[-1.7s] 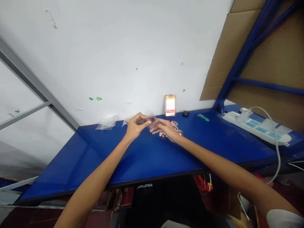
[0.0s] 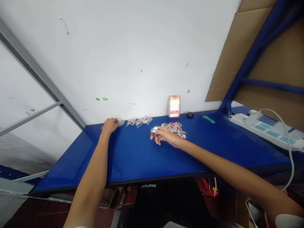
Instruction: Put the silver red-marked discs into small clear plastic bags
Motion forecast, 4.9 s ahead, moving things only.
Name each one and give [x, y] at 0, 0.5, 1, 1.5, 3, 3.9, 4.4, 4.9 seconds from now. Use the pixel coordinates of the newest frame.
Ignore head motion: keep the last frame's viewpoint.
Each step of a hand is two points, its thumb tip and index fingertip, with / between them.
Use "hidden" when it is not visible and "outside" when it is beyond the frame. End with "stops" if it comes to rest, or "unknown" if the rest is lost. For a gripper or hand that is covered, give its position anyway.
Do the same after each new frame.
silver red-marked disc: [155, 131] [156, 128] [161, 129] [168, 120] [161, 122] [175, 118] [183, 128] hidden
left hand: [116, 123]/[118, 123] [149, 123]/[151, 122] [158, 130]/[161, 127] [150, 118]/[149, 121] [159, 126]/[158, 122] [157, 125]/[157, 122] [146, 123]/[147, 122] [141, 126]/[141, 120]
right hand: [153, 132]/[154, 134] [153, 127]/[152, 129] [156, 127]/[156, 133] [162, 118]/[164, 124] [160, 125]/[161, 126] [178, 119]/[176, 120] [184, 128]/[188, 128] [175, 122]/[179, 124]

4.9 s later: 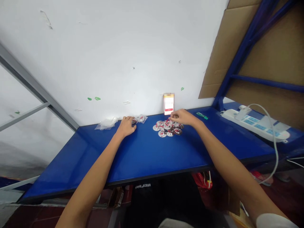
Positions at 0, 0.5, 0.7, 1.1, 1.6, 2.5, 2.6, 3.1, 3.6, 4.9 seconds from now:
small clear plastic bag: [134, 122] [134, 116] [142, 119] [148, 123] [149, 124] [147, 123] [147, 123] [108, 117] hidden hidden
silver red-marked disc: [134, 122] [133, 118] [140, 119] [145, 121] [146, 123] [150, 127] [151, 127] [152, 125] [151, 125] [158, 121]
left hand: [136, 125]/[136, 119] [132, 116]/[133, 117] [143, 118]/[141, 116] [148, 119]/[147, 121] [150, 122]/[148, 123] [144, 117]/[148, 119] [144, 116]/[147, 118] [102, 113]/[102, 113] [126, 113]/[128, 111] [150, 125]/[151, 125]
right hand: [170, 119]/[173, 122] [160, 124]/[160, 125] [154, 124]/[154, 117] [150, 124]/[151, 126] [151, 122]/[150, 126] [148, 131]/[146, 129] [148, 132]/[147, 131] [148, 128]/[150, 130] [152, 124]/[152, 127] [154, 119]/[156, 123]

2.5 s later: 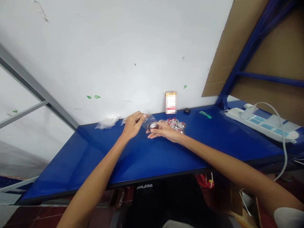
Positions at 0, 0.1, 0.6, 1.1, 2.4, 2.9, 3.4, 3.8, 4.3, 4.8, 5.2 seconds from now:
small clear plastic bag: [150, 122] [150, 122] [108, 115] hidden hidden hidden hidden hidden hidden hidden hidden
silver red-marked disc: [152, 126] [154, 127] [154, 125] [154, 124] [161, 120] [167, 111] [164, 111] [166, 116] hidden hidden hidden
left hand: [146, 116]/[150, 117] [145, 115]/[149, 117] [102, 111]/[102, 111] [127, 111]/[129, 110] [152, 124]/[153, 125] [155, 123]/[156, 124] [153, 123]/[155, 122] [153, 123]/[154, 121] [149, 121]/[150, 119] [145, 123]/[146, 117] [143, 123]/[146, 120]
right hand: [150, 131]/[148, 128] [150, 131]/[149, 130] [150, 127]/[152, 130] [155, 123]/[154, 126] [157, 118]/[158, 122] [169, 110]/[164, 110] [166, 109]/[165, 110] [163, 118]/[163, 116] [164, 120]/[161, 118] stops

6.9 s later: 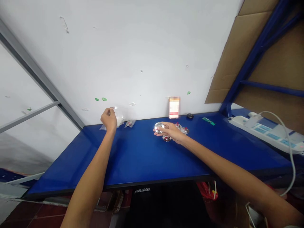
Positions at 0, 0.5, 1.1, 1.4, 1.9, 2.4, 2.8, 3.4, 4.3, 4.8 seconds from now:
silver red-marked disc: [159, 127] [159, 126] [168, 122] [172, 118] hidden hidden hidden hidden hidden hidden
small clear plastic bag: [130, 124] [130, 124] [130, 124] [130, 124] [130, 124] [131, 122] [136, 118] [155, 122] [153, 124] [153, 122]
silver red-marked disc: [129, 124] [129, 124] [129, 124] [129, 124] [129, 124] [130, 123] [135, 118] [151, 125] [148, 125] [148, 121]
left hand: [112, 110]/[115, 110] [143, 118]/[146, 114] [155, 124]/[155, 126] [161, 131]/[159, 132] [152, 125]/[153, 125] [131, 127]/[132, 124] [135, 116]/[136, 118] [153, 126]/[152, 122] [149, 118]/[149, 123] [146, 116]/[146, 120]
right hand: [155, 127]/[156, 128] [156, 125]/[158, 129] [163, 119]/[165, 125] [172, 120]/[169, 118] [177, 124]/[177, 123] [176, 119]/[176, 121] [165, 122]/[163, 121] [161, 119]/[158, 127] [154, 130]/[150, 130] [157, 124]/[151, 129]

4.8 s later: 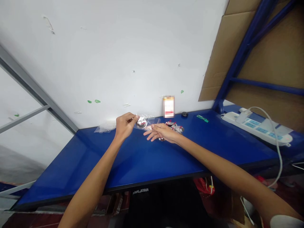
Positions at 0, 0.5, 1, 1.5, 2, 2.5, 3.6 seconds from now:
small clear plastic bag: [146, 123] [147, 123] [139, 116] [112, 119] hidden hidden hidden
silver red-marked disc: [142, 122] [144, 123] [152, 126] [157, 122] [157, 124] [164, 124] hidden
pile of silver red-marked discs: [170, 130] [170, 130] [170, 130] [170, 130] [170, 130] [170, 130] [156, 136]
left hand: [139, 117]/[140, 121] [139, 115]/[141, 116] [130, 111]/[132, 112] [113, 116]/[107, 113] [153, 128]/[153, 126] [152, 130]/[151, 129] unknown
right hand: [151, 125]/[146, 130] [151, 125]/[144, 131] [149, 126]/[146, 129] [155, 120]/[152, 126] [152, 123]/[156, 133] [163, 125]/[160, 124] [151, 134]/[149, 128]

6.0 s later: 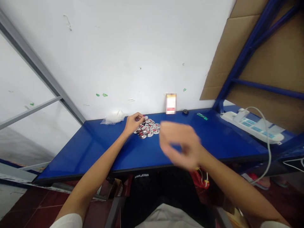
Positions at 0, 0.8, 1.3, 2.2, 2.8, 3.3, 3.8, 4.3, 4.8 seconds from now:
silver red-marked disc: hidden hidden hidden hidden [160, 128] [160, 127] [165, 120] [164, 122] [163, 123]
left hand: [144, 118]/[144, 119] [149, 117]/[150, 119] [150, 127]/[151, 127] [154, 122]/[154, 123] [155, 121]/[156, 123] [154, 122]/[154, 123] [154, 122]/[155, 124] [153, 124]/[155, 126] [160, 134]/[163, 131]
right hand: [164, 147]/[163, 149] [161, 118]/[161, 120] [165, 122]/[163, 122] [155, 124]/[153, 120] [158, 124]/[157, 125] [161, 127]/[161, 127] [164, 120]/[165, 121] [164, 121]/[165, 122] [163, 122]/[163, 122]

